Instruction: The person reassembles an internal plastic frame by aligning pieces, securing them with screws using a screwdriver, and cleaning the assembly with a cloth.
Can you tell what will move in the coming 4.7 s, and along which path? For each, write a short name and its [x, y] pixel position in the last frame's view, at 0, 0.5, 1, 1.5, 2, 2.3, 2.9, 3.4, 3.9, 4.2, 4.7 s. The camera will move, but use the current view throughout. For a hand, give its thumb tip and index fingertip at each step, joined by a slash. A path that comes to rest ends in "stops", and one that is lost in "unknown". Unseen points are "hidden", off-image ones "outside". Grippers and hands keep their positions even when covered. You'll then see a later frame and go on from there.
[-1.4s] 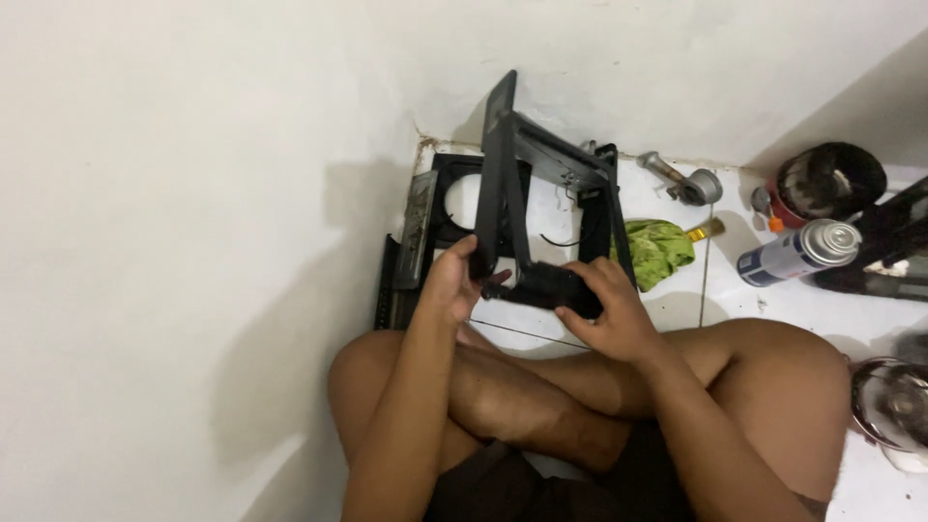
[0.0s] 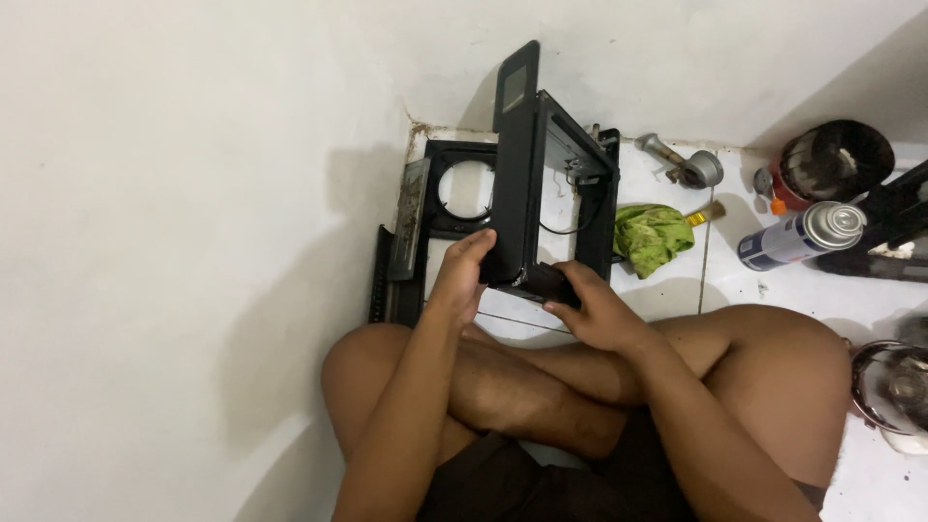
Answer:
black side panels joined by a silver bracket: [545, 162] [545, 163] [543, 163] [548, 151] [601, 210] [619, 202] [618, 114] [551, 92] [541, 87] [547, 96] [547, 96]
black frame with vented panel: [558, 210] [562, 211] [569, 213] [763, 242] [810, 235] [819, 239] [770, 230] [709, 221] [693, 227] [687, 224] [686, 236]
left hand: [491, 234]/[499, 231] [494, 237]/[501, 233] [491, 235]/[498, 229] [475, 226]/[492, 221] [519, 282]/[523, 273] [536, 253]/[536, 240] [526, 26]/[485, 48] outside/[398, 8] [375, 9]/[366, 36] [325, 26]/[345, 40] [526, 109]/[489, 125]
right hand: [548, 305]/[547, 276] [549, 306]/[551, 280] [548, 313]/[555, 291] [769, 319]/[757, 263] [783, 296]/[792, 250] [793, 297]/[799, 250] [751, 295]/[758, 258] [703, 292]/[707, 265] [686, 293]/[685, 259] [682, 291]/[680, 246] [724, 278]/[684, 250]

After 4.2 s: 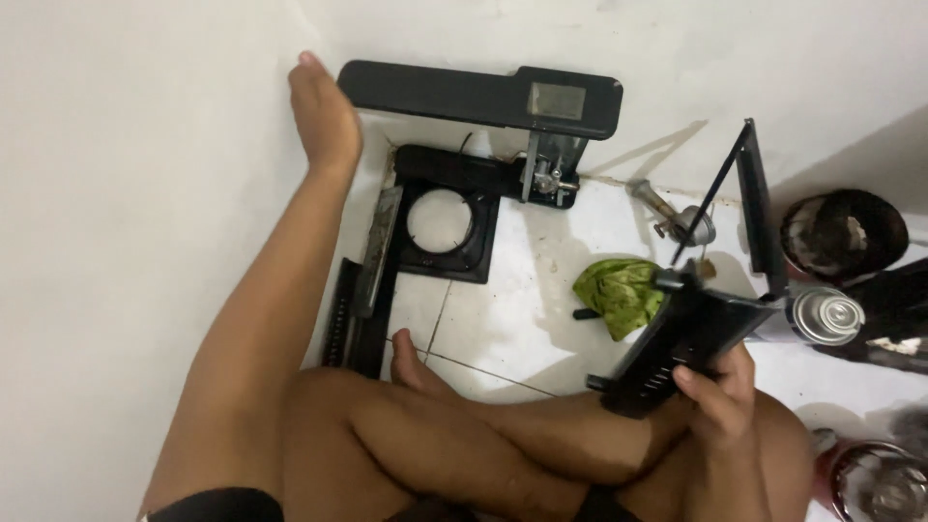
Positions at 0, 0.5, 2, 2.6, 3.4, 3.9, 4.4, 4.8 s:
black side panels joined by a silver bracket: [544, 148] [544, 148] [567, 165] [559, 172] [532, 163] [548, 151] [590, 195] [588, 189]
black frame with vented panel: [699, 304] [695, 321] [707, 321] [702, 321] [695, 324] [695, 319] [749, 327] [790, 335]
left hand: [306, 63]/[334, 73] [525, 165]/[490, 168] [547, 152]/[526, 127] [538, 160]/[539, 137] [521, 163]/[521, 136] [523, 177]/[522, 132] [579, 199]/[619, 180] [565, 190]/[604, 173]
right hand: [686, 380]/[688, 327] [734, 376]/[692, 336] [741, 375]/[698, 336] [743, 374]/[695, 338] [738, 381]/[692, 340] [738, 375]/[691, 337] [791, 391]/[760, 341] [850, 396]/[797, 346]

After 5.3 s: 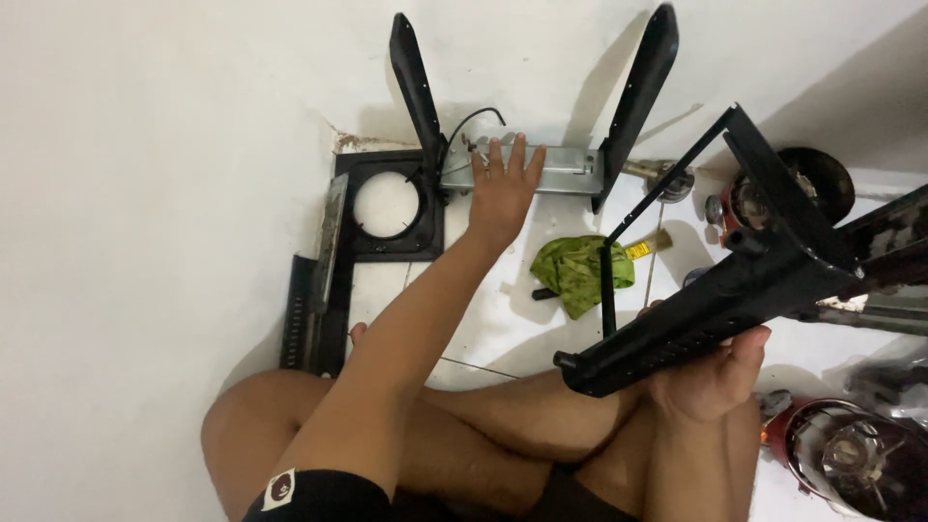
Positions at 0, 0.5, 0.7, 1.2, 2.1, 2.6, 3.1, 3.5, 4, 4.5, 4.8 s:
black side panels joined by a silver bracket: [525, 165] [529, 174] [531, 174] [523, 194] stops
black frame with vented panel: [713, 290] [712, 288] [712, 289] [776, 346] [581, 376] [590, 210] [576, 125] [567, 103] [581, 89] stops
left hand: [511, 188]/[537, 146] [513, 184]/[527, 150] [511, 189]/[526, 152] [492, 279]/[497, 243] [429, 332]/[457, 326] [402, 295]/[433, 292] [403, 297]/[435, 287] [406, 294]/[436, 284] [408, 294]/[441, 284] stops
right hand: [765, 333]/[720, 279] [764, 328]/[722, 276] [764, 329]/[720, 275] [880, 415]/[785, 353] [683, 478]/[631, 382] [704, 231]/[640, 212] [656, 132]/[597, 100] [646, 102]/[587, 73] [658, 90]/[603, 57] [646, 96]/[596, 69] [643, 96]/[599, 69]

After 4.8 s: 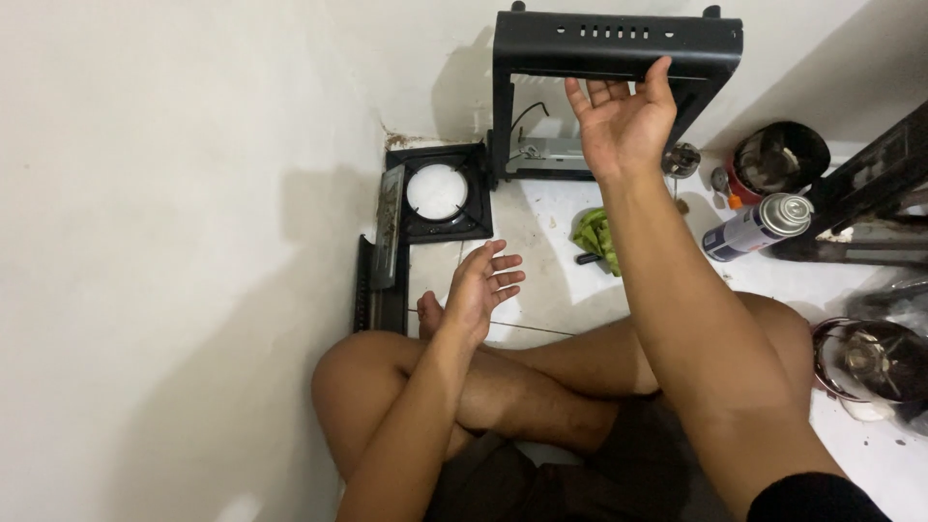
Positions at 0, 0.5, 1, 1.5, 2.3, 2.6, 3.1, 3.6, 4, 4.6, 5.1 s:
black frame with vented panel: [612, 65] [618, 58] [612, 60] [620, 117] [607, 83] [600, 82] [546, 215] [487, 215] [485, 200] [386, 185] [417, 189]
green cloth: [597, 239] [597, 239] [597, 239] [597, 239] [597, 239] [597, 239] [613, 235] [648, 295] [599, 305] stops
black-handled screwdriver: [589, 258] [589, 258] [589, 258] [589, 258] [589, 258] [589, 258] [589, 258] [589, 258] [589, 258] [612, 241] [580, 275]
left hand: [484, 248]/[505, 243] [486, 248]/[508, 245] [487, 248]/[504, 238] [560, 158]/[605, 73] [551, 110]/[613, 29] [544, 115]/[601, 33] [508, 252]/[520, 197] [460, 254]/[453, 202] [457, 252]/[428, 184] [369, 213]/[435, 210] [410, 204]/[465, 210]
right hand: [666, 63]/[627, 50] [675, 56]/[633, 41] [670, 53]/[628, 41] [675, 128]/[625, 104] [683, 144]/[700, 130] [664, 169]/[685, 182] [612, 266]/[618, 233] [642, 278]/[664, 274] [587, 273]/[583, 249] [618, 233]/[630, 217] [620, 267]/[631, 270]

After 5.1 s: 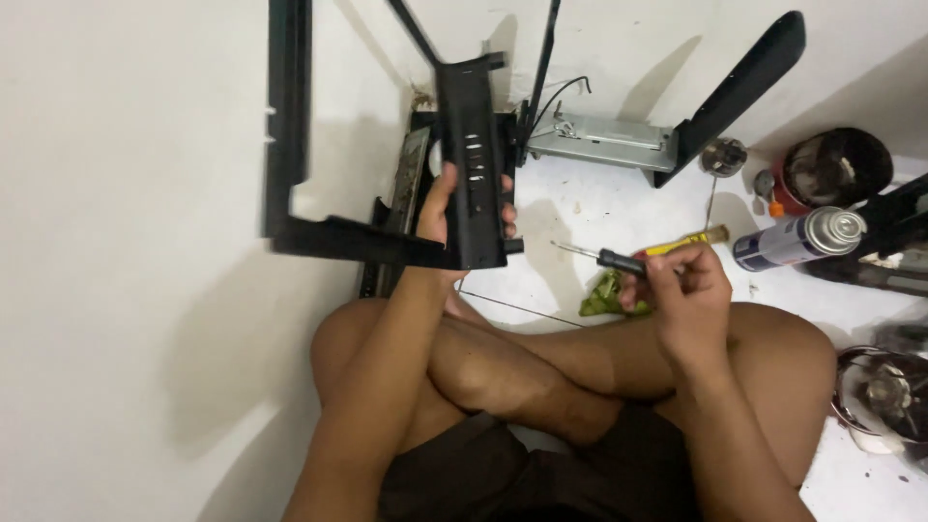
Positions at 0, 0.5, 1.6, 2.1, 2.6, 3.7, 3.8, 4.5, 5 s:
black frame with vented panel: [452, 145] [497, 166] [533, 209] [539, 213] [544, 213] [546, 211] [539, 210] [533, 206] [526, 208]
black-handled screwdriver: [612, 260] [588, 316] [589, 341] [587, 347] [582, 345] [575, 329] [571, 324] [588, 321] [574, 327]
left hand: [443, 160]/[500, 174] [475, 217]/[538, 187] [520, 244]/[550, 252] [537, 251]/[545, 257] [534, 247]/[542, 260] [539, 244]/[549, 239] [537, 245]/[542, 253] [534, 239]/[539, 247] [526, 237]/[532, 246]
right hand: [656, 257]/[666, 261] [633, 336]/[656, 332] [613, 361]/[587, 325] [586, 362]/[580, 326] [593, 328]/[564, 314] [545, 326]/[554, 307] [549, 323]/[558, 304] [569, 321]/[563, 294] [570, 349]/[586, 306]

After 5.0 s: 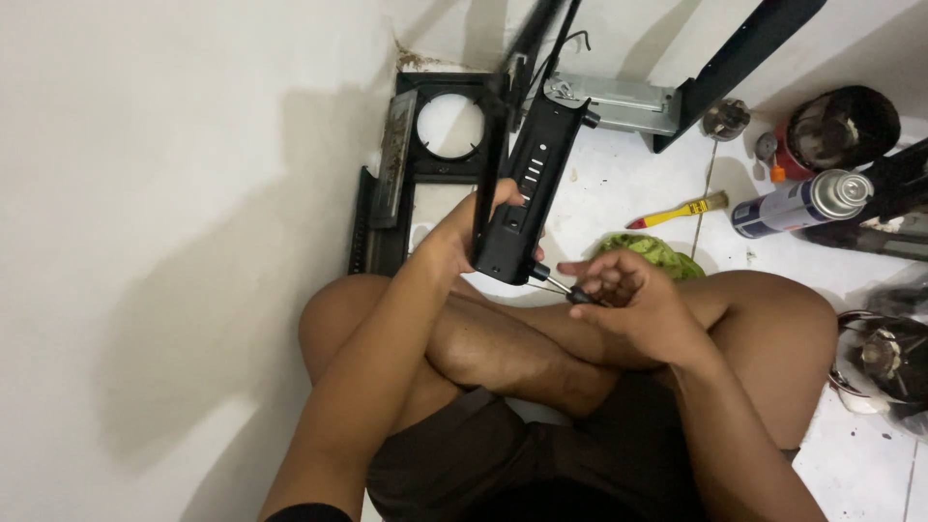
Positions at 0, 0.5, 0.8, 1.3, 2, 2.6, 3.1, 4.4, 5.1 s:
black frame with vented panel: [525, 167] [528, 167] [527, 167] [530, 169] [570, 173] [550, 170] [571, 170] [530, 163] [541, 161]
black-handled screwdriver: [577, 294] [586, 294] [584, 289] [587, 289] [593, 280] [581, 293] [577, 292] [578, 279] [594, 282]
left hand: [524, 198]/[530, 209] [526, 199]/[541, 213] [525, 198]/[538, 212] [524, 202]/[532, 215] [536, 208]/[543, 191] [541, 208]/[549, 190] [550, 217]/[561, 191] [536, 208]/[541, 189] [534, 200]/[547, 167]
right hand: [567, 316]/[586, 272] [600, 258]/[575, 265] [579, 301]/[587, 263] [572, 303]/[576, 272] [560, 286]/[553, 306] [550, 293]/[553, 274] [566, 290]/[554, 299] [554, 289]/[564, 266] [549, 288]/[560, 266]

